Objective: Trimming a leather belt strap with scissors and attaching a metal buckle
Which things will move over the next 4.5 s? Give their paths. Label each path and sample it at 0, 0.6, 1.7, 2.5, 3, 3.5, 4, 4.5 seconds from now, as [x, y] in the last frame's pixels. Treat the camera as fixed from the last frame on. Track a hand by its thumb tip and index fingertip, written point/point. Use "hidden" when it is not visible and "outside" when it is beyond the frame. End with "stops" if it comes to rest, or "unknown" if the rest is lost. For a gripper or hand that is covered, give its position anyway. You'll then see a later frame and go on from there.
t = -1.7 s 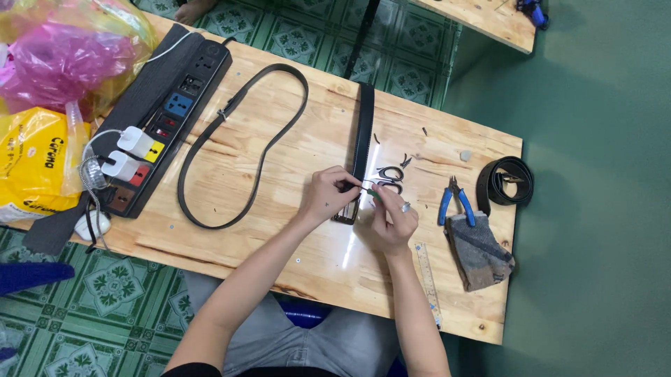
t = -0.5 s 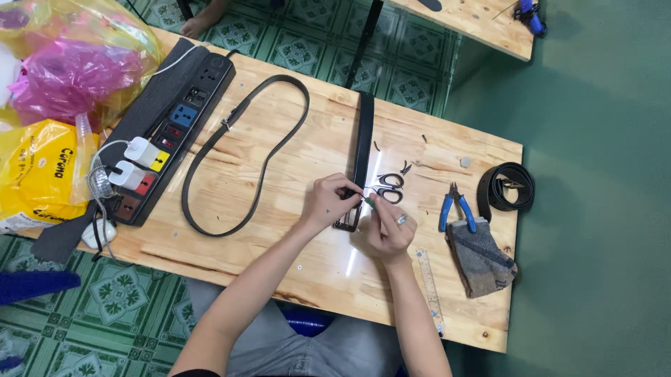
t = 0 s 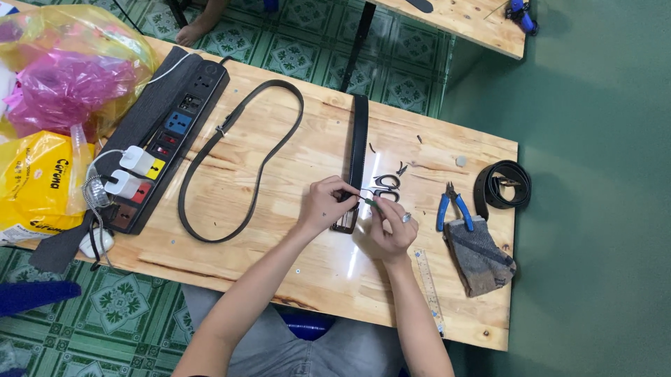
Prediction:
small green-handled screwdriver: [370, 202] [378, 200] [372, 201] [372, 202] [371, 204] [366, 204] [407, 213] [394, 189]
right hand: [372, 204]/[374, 200] [381, 199]/[385, 191] [375, 200]/[380, 191] [372, 199]/[376, 193] [373, 203]/[373, 195] [369, 203]/[369, 200] [404, 214]/[413, 202] [389, 194]/[386, 191]

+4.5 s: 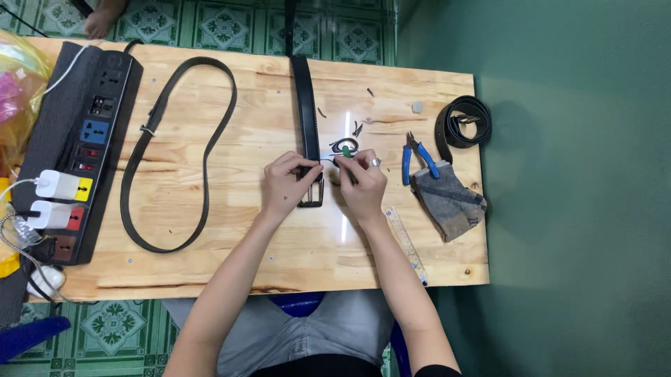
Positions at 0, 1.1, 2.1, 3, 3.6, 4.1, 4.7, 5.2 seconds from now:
black leather belt with metal buckle: [309, 133] [295, 136] [284, 260] [312, 247] [304, 225] [284, 225] [319, 225] [312, 234]
small green-handled screwdriver: [345, 153] [359, 159] [369, 168] stops
left hand: [319, 167]/[318, 162] [305, 180]/[297, 160] outside outside/[309, 376] [313, 289]/[316, 258] [260, 293]/[299, 264] [304, 334]/[311, 320] [307, 356]/[314, 356]
right hand: [342, 158]/[337, 157] [359, 168]/[361, 153] [336, 294]/[334, 291] [338, 343]/[327, 324] [324, 331]/[315, 318] [301, 330]/[294, 327] [313, 307]/[323, 294] [320, 296]/[326, 298]

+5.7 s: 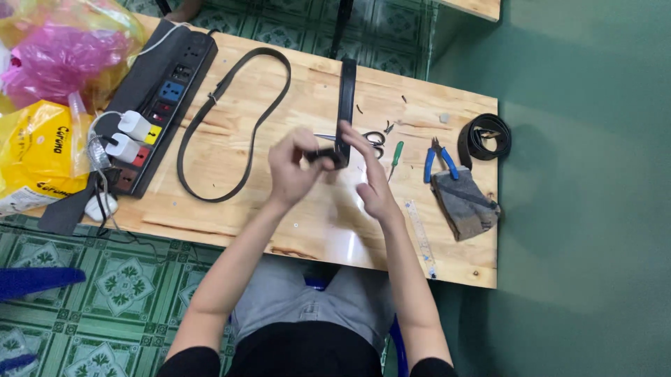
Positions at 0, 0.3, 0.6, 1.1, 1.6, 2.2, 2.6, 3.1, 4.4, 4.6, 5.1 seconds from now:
black leather belt with metal buckle: [343, 141] [342, 129] [344, 129] [342, 134] [341, 135] [341, 137] [341, 138] [340, 137] [340, 131] stops
left hand: [338, 164]/[315, 158] [344, 143]/[328, 140] [348, 146]/[349, 134] [341, 151]/[343, 127] [339, 155]/[339, 130] [339, 155]/[338, 131] [338, 160]/[337, 132] [339, 158]/[339, 133] [332, 158]/[347, 155] [334, 165]/[347, 159] [336, 163]/[339, 159]
right hand: [354, 188]/[344, 142] [328, 163]/[324, 177] [344, 152]/[331, 174] [343, 156]/[332, 177] [342, 156]/[333, 186] [338, 163]/[327, 184] [338, 163]/[328, 183] [338, 163]/[328, 181] [350, 163]/[338, 164] [348, 162]/[336, 160] [332, 162]/[333, 162]

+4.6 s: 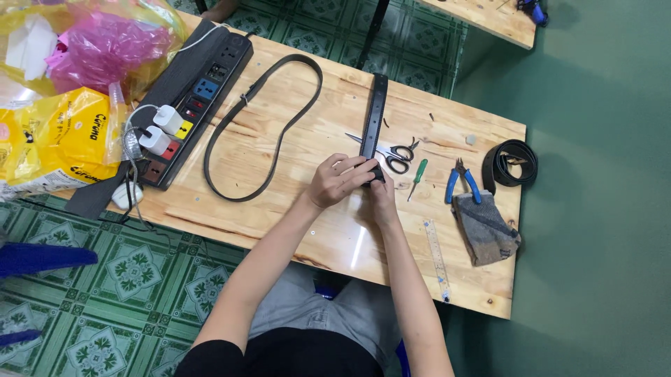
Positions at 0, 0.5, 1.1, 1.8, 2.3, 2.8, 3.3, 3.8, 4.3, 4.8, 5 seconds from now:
left hand: [364, 179]/[376, 174] [365, 177]/[368, 173] [356, 157]/[370, 143] [372, 167]/[373, 142] [362, 174]/[377, 146] [354, 161]/[375, 143] [371, 173]/[374, 144] [370, 160]/[375, 148] [356, 158]/[376, 156] [359, 155]/[378, 153] [364, 166]/[374, 143]
right hand: [375, 177]/[362, 172] [359, 174]/[359, 175] [373, 168]/[378, 159] [369, 172]/[367, 169] [374, 174]/[371, 177] [370, 172]/[365, 173] [371, 170]/[367, 172] [368, 168]/[362, 168] [362, 173]/[359, 168] [378, 175]/[365, 163] [380, 172]/[376, 151]

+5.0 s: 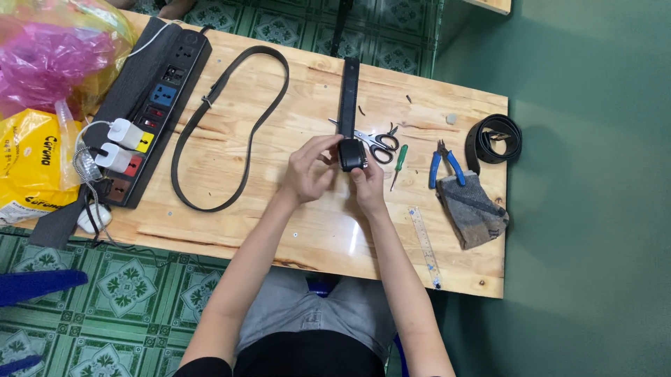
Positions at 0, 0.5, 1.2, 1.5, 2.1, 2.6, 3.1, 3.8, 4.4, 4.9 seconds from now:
left hand: [336, 164]/[343, 139] [344, 167]/[344, 129] [342, 160]/[334, 124] [340, 156]/[334, 130] [334, 152]/[347, 154] [328, 149]/[346, 148] [342, 166]/[342, 133] [342, 166]/[338, 126] [340, 159]/[329, 125] [341, 155]/[343, 143]
right hand: [354, 168]/[350, 144] [340, 168]/[353, 137] [342, 161]/[347, 151] [342, 157]/[339, 153] [345, 164]/[343, 162] [344, 166]/[342, 156] [335, 170]/[343, 150] [335, 169]/[346, 167] [341, 164]/[341, 163] [344, 169]/[342, 156]

